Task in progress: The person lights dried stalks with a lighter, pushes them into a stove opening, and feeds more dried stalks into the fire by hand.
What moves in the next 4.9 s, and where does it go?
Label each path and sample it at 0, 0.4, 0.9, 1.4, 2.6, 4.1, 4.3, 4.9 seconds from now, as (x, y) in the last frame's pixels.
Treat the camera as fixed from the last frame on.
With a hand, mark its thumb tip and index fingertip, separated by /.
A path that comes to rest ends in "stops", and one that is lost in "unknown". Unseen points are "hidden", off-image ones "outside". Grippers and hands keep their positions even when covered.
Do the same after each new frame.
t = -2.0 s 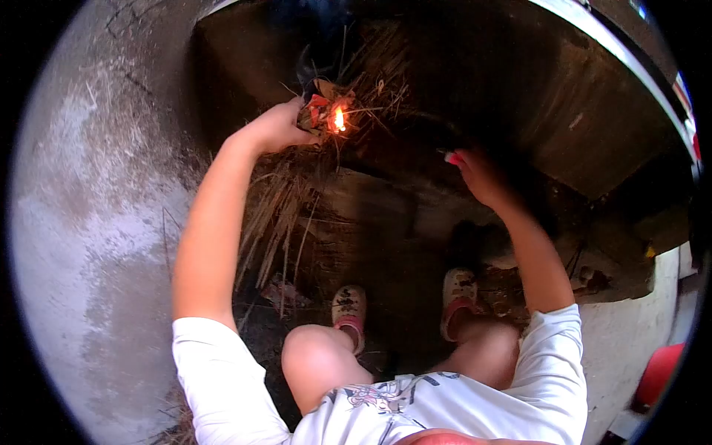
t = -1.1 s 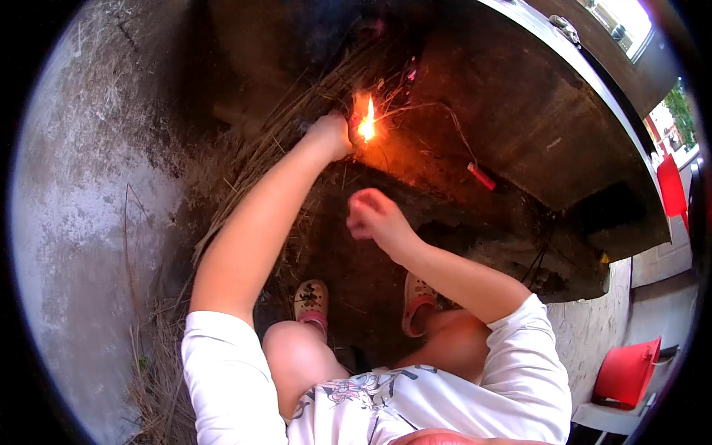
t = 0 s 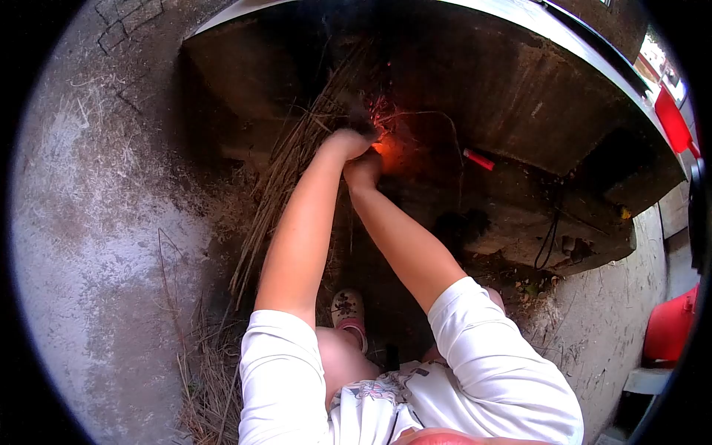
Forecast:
wad of dried leaf kindling: (367, 129) (370, 133) (367, 128) (364, 125) (369, 82) (374, 80) (377, 78) (375, 71)
bundle of long dried stalks: (295, 150) (295, 150) (309, 141) (295, 134) (310, 102) (308, 111) stops
left hand: (381, 135)/(366, 132) (316, 140)/(281, 114) (318, 179)/(295, 135) (293, 164)/(273, 128) (294, 131)/(276, 102) (306, 130)/(288, 100) stops
right hand: (364, 145)/(359, 136) (346, 149)/(369, 148) (354, 152)/(365, 150) (353, 151)/(363, 152) (344, 85)/(355, 81) (347, 84)/(357, 86) (348, 84)/(360, 86) (350, 85)/(365, 86)

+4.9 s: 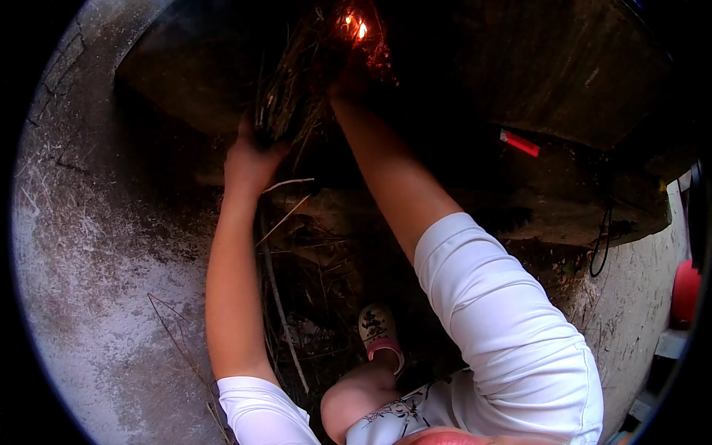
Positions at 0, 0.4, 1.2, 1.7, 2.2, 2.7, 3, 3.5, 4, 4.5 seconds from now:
bundle of long dried stalks: (275, 117) (278, 121) (296, 120) (303, 119) (302, 121) (295, 122) (294, 115) (282, 202) stops
left hand: (283, 146)/(247, 107) (287, 145)/(248, 110) (304, 152)/(263, 128) (318, 144)/(265, 125) (332, 139)/(284, 105) (328, 130)/(299, 102) (326, 130)/(306, 99) (360, 153)/(325, 119) (527, 325)/(512, 288) (499, 318)/(478, 282)
right hand: (331, 66)/(351, 63) (331, 70)/(354, 65) (336, 63)/(374, 55) (343, 87)/(359, 66) (443, 268)/(445, 217) (432, 322)/(422, 303) (434, 313)/(424, 294) (421, 347)/(432, 344) (398, 358)/(388, 333) (417, 380)/(401, 358)

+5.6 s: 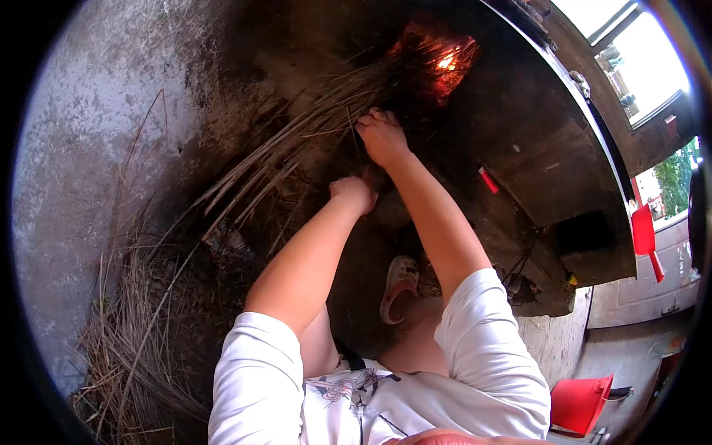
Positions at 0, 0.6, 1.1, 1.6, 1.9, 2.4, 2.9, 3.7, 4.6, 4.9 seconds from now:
short thin twig: (353, 131) (357, 144) (387, 136) (425, 140) (415, 142) (415, 134) (399, 140) (381, 128) hidden hidden
left hand: (373, 197)/(364, 170) (379, 187)/(368, 171) (409, 190)/(399, 173) (391, 185)/(384, 164) (355, 159)/(340, 137) (367, 141)/(353, 132) (408, 149)/(403, 136) (348, 117)/(326, 103) (398, 221)/(394, 197) (412, 260)/(413, 239)
right hand: (365, 135)/(362, 128) (371, 137)/(368, 130) (422, 157)/(419, 156) (425, 169)/(422, 170) (424, 174)/(420, 174) (423, 171)/(420, 172) (410, 177)/(403, 165) (390, 134)/(382, 138) (393, 202)/(384, 179) (389, 216)/(378, 231)

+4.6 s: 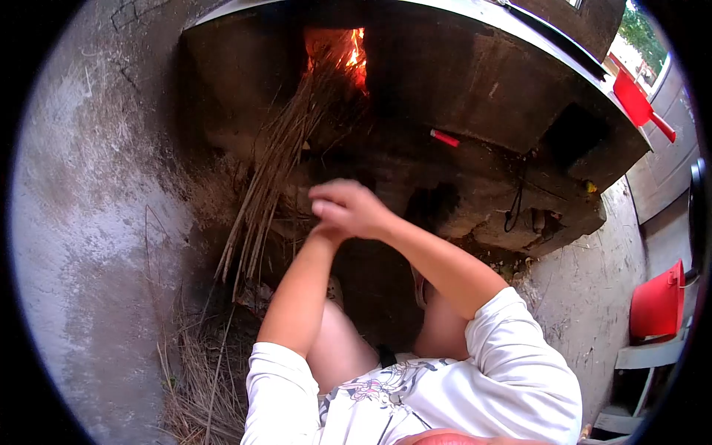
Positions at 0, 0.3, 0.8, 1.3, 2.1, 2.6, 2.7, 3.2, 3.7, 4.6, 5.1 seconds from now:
left hand: (365, 218)/(356, 199) (395, 246)/(393, 226) (380, 239)/(376, 227) (355, 237)/(347, 229) (356, 233)/(348, 226) (358, 231)/(349, 221) (358, 232)/(350, 220) (351, 236)/(342, 228) (353, 235)/(342, 228) (321, 173)/(316, 180) (242, 182)/(241, 178)
right hand: (318, 210)/(313, 195) (340, 219)/(348, 235) (375, 217)/(374, 217) (364, 206)/(362, 196) (521, 322)/(549, 308) (508, 316)/(531, 302) (532, 304)/(545, 291) (515, 338)/(564, 326) (537, 351)/(567, 328) (354, 194)/(356, 196) (344, 211)/(341, 206)

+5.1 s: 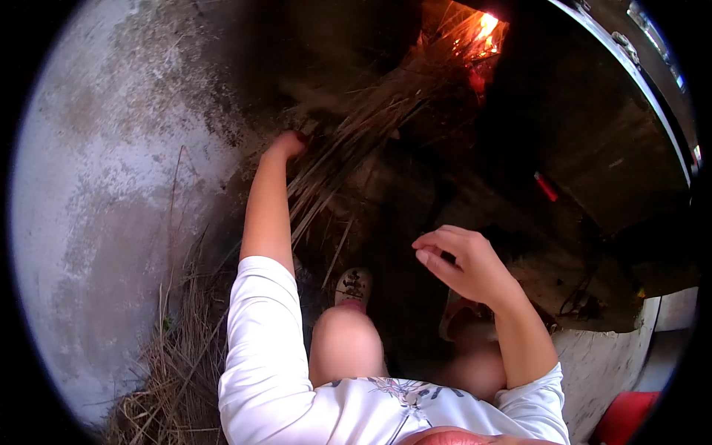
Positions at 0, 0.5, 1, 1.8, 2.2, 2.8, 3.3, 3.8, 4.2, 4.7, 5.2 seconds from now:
bundle of long dried stalks: (362, 120) (362, 120) (362, 120) (362, 120) (362, 120) (362, 120) (362, 120) (363, 121) (351, 136) (360, 126) (368, 118)
long bendable dried stick: (303, 154) (276, 144) (385, 195) (416, 174) (481, 151) (382, 173) (474, 166) (396, 168) (468, 236) (375, 205) (372, 198)
left hand: (304, 144)/(304, 138) (272, 108)/(272, 97) (337, 215)/(369, 214) (327, 199)/(325, 186) (469, 162)/(463, 156) (360, 136)/(369, 133) (365, 124)/(331, 118) (342, 143)/(301, 117) (333, 173)/(296, 136) (345, 187)/(309, 139) (342, 195)/(310, 137)
right hand: (425, 255)/(423, 245) (422, 260)/(423, 249) (453, 279)/(453, 259) (485, 206)/(478, 199) (474, 189)/(475, 166) (419, 241)/(419, 218) (470, 202)/(462, 191) (440, 263)/(426, 256) (534, 272)/(526, 266) (412, 237)/(410, 223) (404, 225)/(399, 213)

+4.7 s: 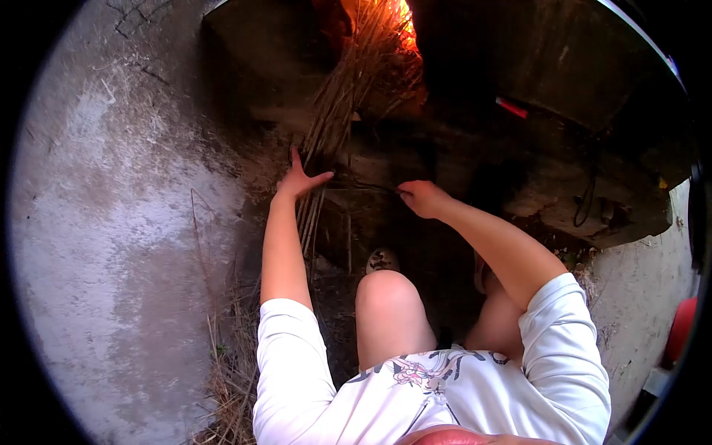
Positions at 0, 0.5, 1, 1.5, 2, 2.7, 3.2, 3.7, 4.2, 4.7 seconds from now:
bundle of long dried stalks: (328, 122) (330, 113) (337, 108) (328, 111) (334, 112) (339, 109) (338, 109) (339, 115) (326, 135) (283, 201)
long bendable dried stick: (362, 182) (354, 176) (350, 182) (351, 164) (373, 156) (463, 121) (397, 72) (387, 31) hidden hidden
left hand: (331, 176)/(291, 148) (330, 183)/(290, 147) (324, 190)/(292, 153) (313, 177)/(291, 142) (327, 162)/(304, 129) (329, 158)/(306, 129) (326, 157)/(304, 127) (327, 156)/(305, 127) (347, 153)/(310, 125) (370, 147)/(331, 131)
right hand: (402, 198)/(398, 187) (388, 189)/(383, 181) (385, 187)/(380, 179) (388, 181)/(383, 173) (405, 176)/(404, 173) (522, 165)/(512, 165) (396, 105)/(394, 103) (373, 45)/(386, 42) (415, 238)/(409, 215) (432, 245)/(420, 228)

